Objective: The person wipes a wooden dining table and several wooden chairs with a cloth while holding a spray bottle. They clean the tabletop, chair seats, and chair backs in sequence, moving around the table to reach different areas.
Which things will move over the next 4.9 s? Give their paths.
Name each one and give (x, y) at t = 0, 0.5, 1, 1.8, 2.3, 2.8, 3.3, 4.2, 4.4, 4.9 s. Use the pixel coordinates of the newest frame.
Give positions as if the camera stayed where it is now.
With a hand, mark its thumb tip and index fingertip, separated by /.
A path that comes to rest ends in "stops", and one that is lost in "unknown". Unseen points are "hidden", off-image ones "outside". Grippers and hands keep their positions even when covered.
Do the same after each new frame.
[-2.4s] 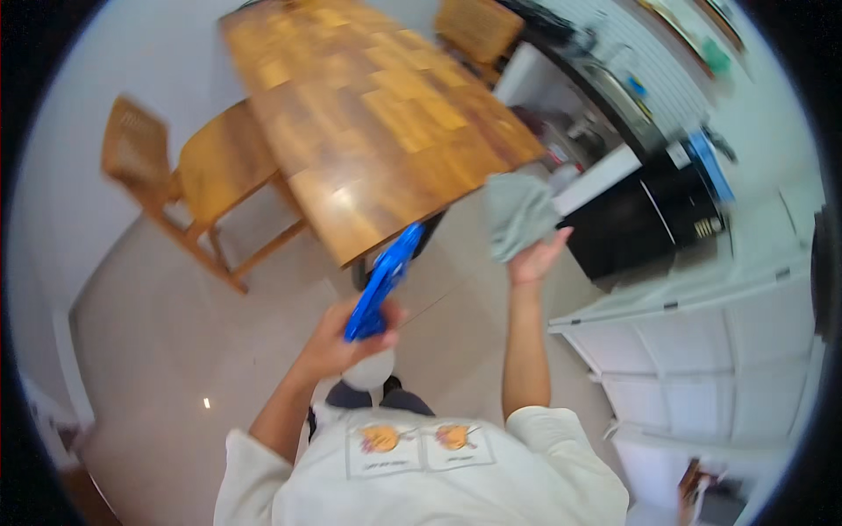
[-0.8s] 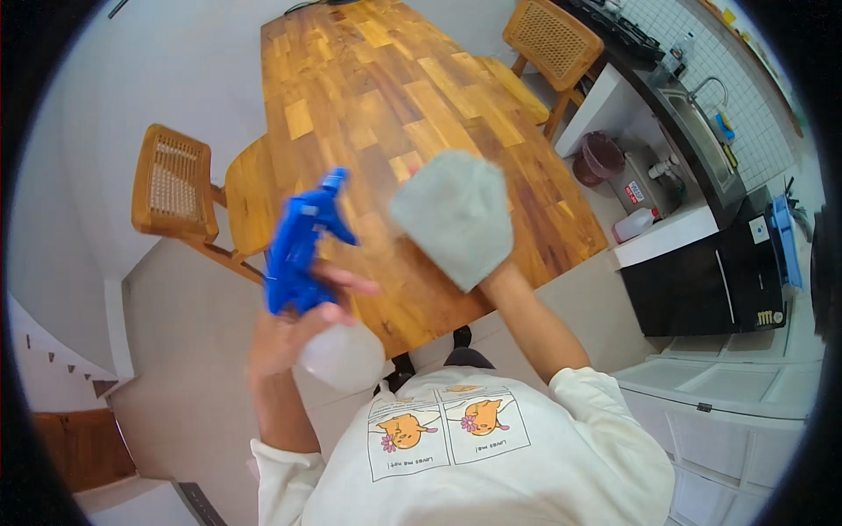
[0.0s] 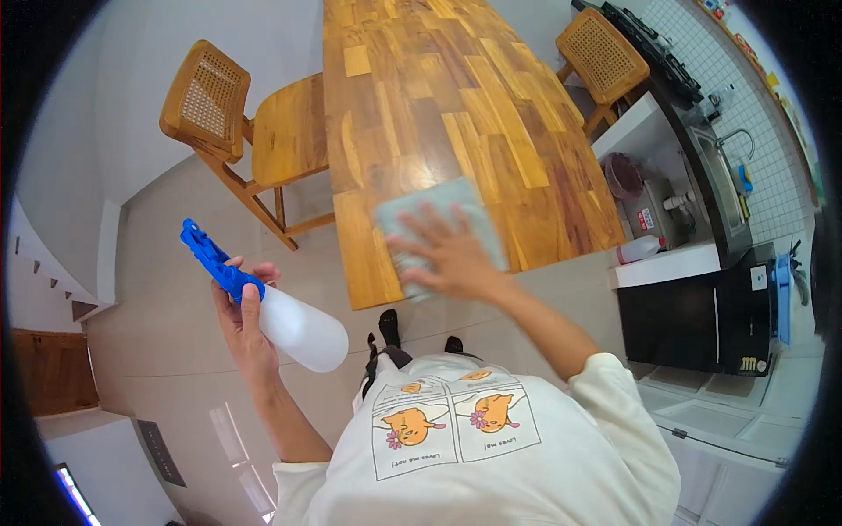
white spray bottle with blue trigger: (270, 305) (296, 312) (313, 274) (318, 288) (305, 283) (332, 401) (295, 420) (284, 270) (305, 263) (308, 293)
pale green cleaning cloth: (439, 237) (454, 240) (453, 212) (384, 183) (382, 181) (449, 208) (573, 193) (427, 235) (550, 138) (409, 50)
left hand: (250, 284)/(238, 260) (299, 299)/(282, 291) (331, 264)/(308, 261) (336, 280)/(322, 274) (314, 273)/(295, 268) (331, 402)/(296, 384) (293, 423)/(269, 403) (297, 263)/(283, 250) (321, 257)/(305, 248) (324, 285)/(308, 275)
right hand: (411, 270)/(398, 231) (435, 279)/(422, 236) (438, 251)/(415, 212) (386, 210)/(348, 188) (369, 208)/(349, 174) (411, 228)/(409, 188) (540, 188)/(556, 162) (404, 275)/(387, 233) (522, 139)/(530, 115) (381, 57)/(385, 40)

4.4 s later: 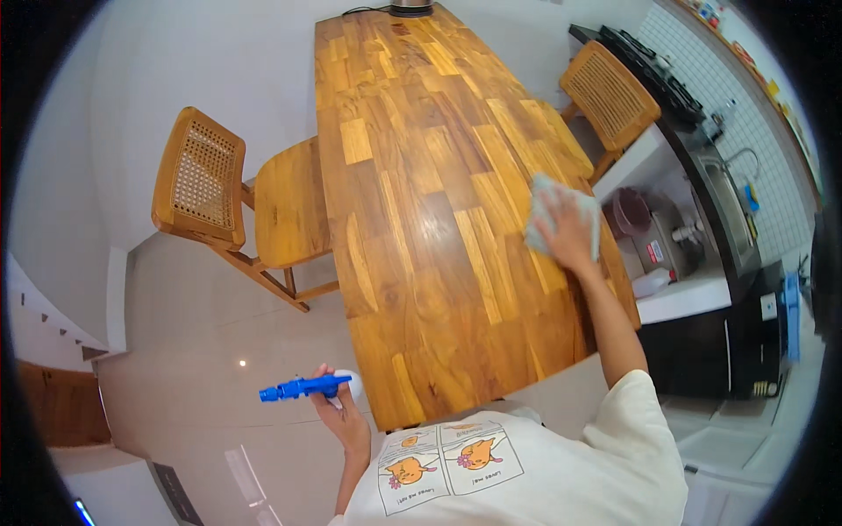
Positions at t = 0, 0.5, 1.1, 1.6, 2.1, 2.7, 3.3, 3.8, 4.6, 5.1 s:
white spray bottle with blue trigger: (324, 387) (330, 412) (324, 408) (295, 457) (300, 492) (300, 461) (218, 335) (258, 256) (271, 202) (265, 187)
pale green cleaning cloth: (563, 220) (407, 119) (550, 189) (513, 311) (410, 377) (428, 355) (376, 206) (361, 110) (480, 53) (342, 52)
left hand: (339, 381)/(321, 370) (344, 402)/(328, 394) (343, 402)/(320, 392) (313, 457)/(290, 437) (316, 491)/(287, 476) (299, 459)/(280, 433) (230, 345)/(221, 323) (258, 272)/(260, 253) (271, 206)/(269, 197) (266, 190)/(263, 186)
right hand: (534, 224)/(542, 194) (378, 131)/(381, 107) (523, 192)/(533, 165) (482, 323)/(482, 288) (393, 398)/(378, 364) (398, 379)/(398, 331) (345, 217)/(362, 178) (333, 116)/(352, 94) (466, 45)/(479, 42) (321, 57)/(326, 49)

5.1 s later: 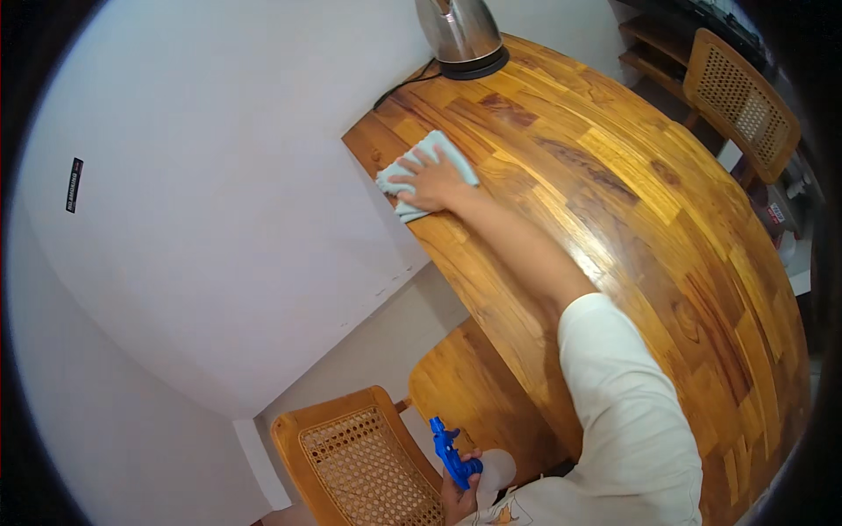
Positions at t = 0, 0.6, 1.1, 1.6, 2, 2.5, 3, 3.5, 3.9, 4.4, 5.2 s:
white spray bottle with blue trigger: (470, 466) (492, 511) (511, 523) (497, 488) (495, 513) outside outside outside outside outside outside
pale green cleaning cloth: (426, 175) (548, 236) (672, 381) (469, 225) (508, 285) (648, 504) (634, 512) (721, 499) (757, 479) (769, 431) (737, 468)
left hand: (479, 475)/(464, 461) (501, 521)/(496, 505) outside/(511, 525) (503, 504)/(496, 490) (506, 520)/(498, 505) outside outside outside outside outside outside
right hand: (401, 201)/(395, 177) (514, 254)/(511, 217) (640, 389)/(660, 350) (436, 248)/(435, 202) (476, 310)/(469, 264) (617, 515)/(631, 491) outside/(605, 515) (698, 509)/(716, 489) (735, 488)/(753, 467) (750, 447)/(761, 420) (718, 484)/(725, 461)

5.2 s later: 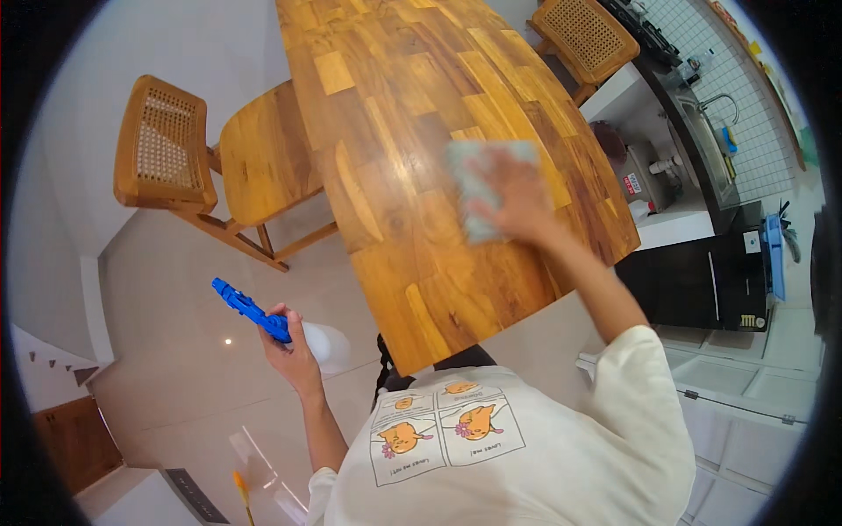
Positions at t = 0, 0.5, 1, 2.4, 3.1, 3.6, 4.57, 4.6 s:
white spray bottle with blue trigger: (287, 331) (277, 344) (282, 348) (294, 350) (281, 295) (286, 288) (241, 317) (242, 320)
pale green cleaning cloth: (496, 189) (479, 267) (452, 282) hidden (563, 201) (518, 64) (394, 268) (402, 282)
left hand: (292, 315)/(282, 309) (287, 333)/(276, 323) (293, 337)/(283, 328) (304, 337)/(294, 329) (300, 281)/(286, 269) (294, 271)/(283, 268) (245, 294)/(237, 285) (242, 298)/(235, 289)
right hand: (471, 206)/(468, 165) (449, 287)/(451, 242) (432, 306)/(424, 261) unknown

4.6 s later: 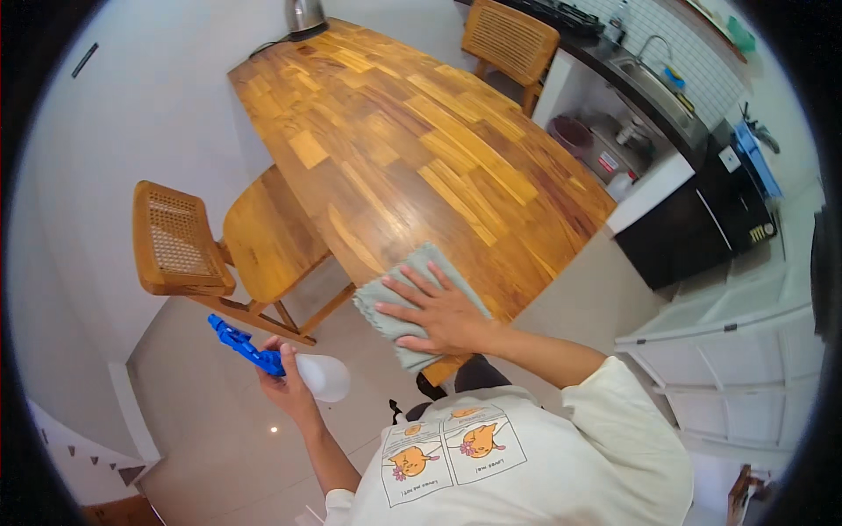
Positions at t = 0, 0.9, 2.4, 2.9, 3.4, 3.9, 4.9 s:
white spray bottle with blue trigger: (287, 366) (318, 294) (321, 349) (340, 435) (407, 479) (462, 477) (306, 475)
pale green cleaning cloth: (420, 305) (570, 169) (447, 272) (429, 288) (562, 201) (550, 223) (457, 321)
left hand: (284, 346)/(275, 341) (337, 280)/(326, 285) (320, 327)/(311, 327) (337, 418)/(323, 410) (404, 462)/(386, 459) (466, 460)/(447, 458) (308, 459)/(295, 455)
right hand: (402, 334)/(385, 297) (552, 170)/(562, 148) (433, 306)/(411, 270) (411, 318)/(397, 279) (537, 208)/(541, 178) (532, 242)/(522, 210) (454, 358)/(427, 331)

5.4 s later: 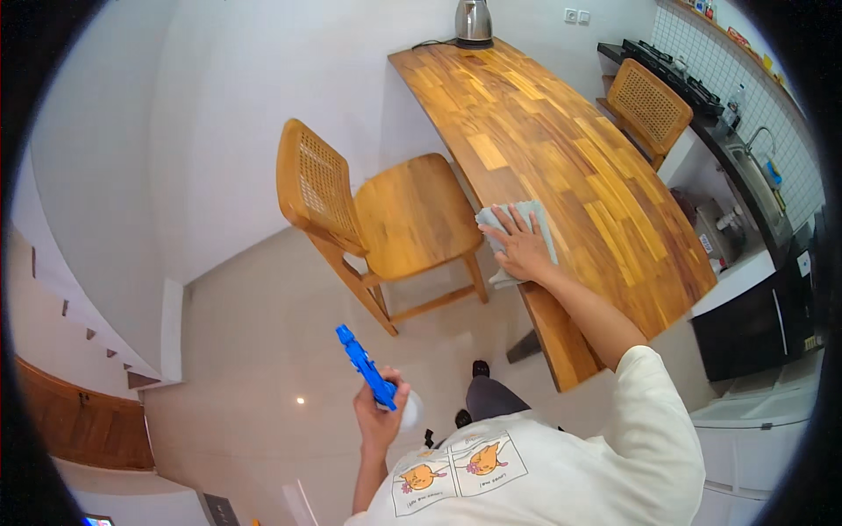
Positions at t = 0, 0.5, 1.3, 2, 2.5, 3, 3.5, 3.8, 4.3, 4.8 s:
white spray bottle with blue trigger: (384, 388) (374, 257) (379, 183) (393, 179) (390, 185) (390, 243) (388, 304) (408, 337) (463, 384) (469, 313)
pale green cleaning cloth: (516, 239) (450, 131) (505, 78) (512, 85) (439, 99) (477, 165) (496, 195) (501, 221) (625, 308) (663, 301)
left hand: (407, 386)/(396, 379) (394, 256)/(386, 250) (393, 186)/(387, 180) (410, 181)/(403, 177) (407, 188)/(400, 182) (410, 248)/(405, 240) (407, 309)/(401, 299) (428, 336)/(419, 326) (479, 374)/(469, 365) (485, 303)/(471, 298)
right hand: (502, 254)/(485, 226) (435, 136)/(428, 120) (494, 73)/(503, 69) (500, 86)/(505, 78) (420, 105)/(425, 90) (467, 186)/(455, 155) (482, 207)/(477, 172) (487, 242)/(477, 206) (599, 328)/(605, 292) (648, 310)/(656, 282)

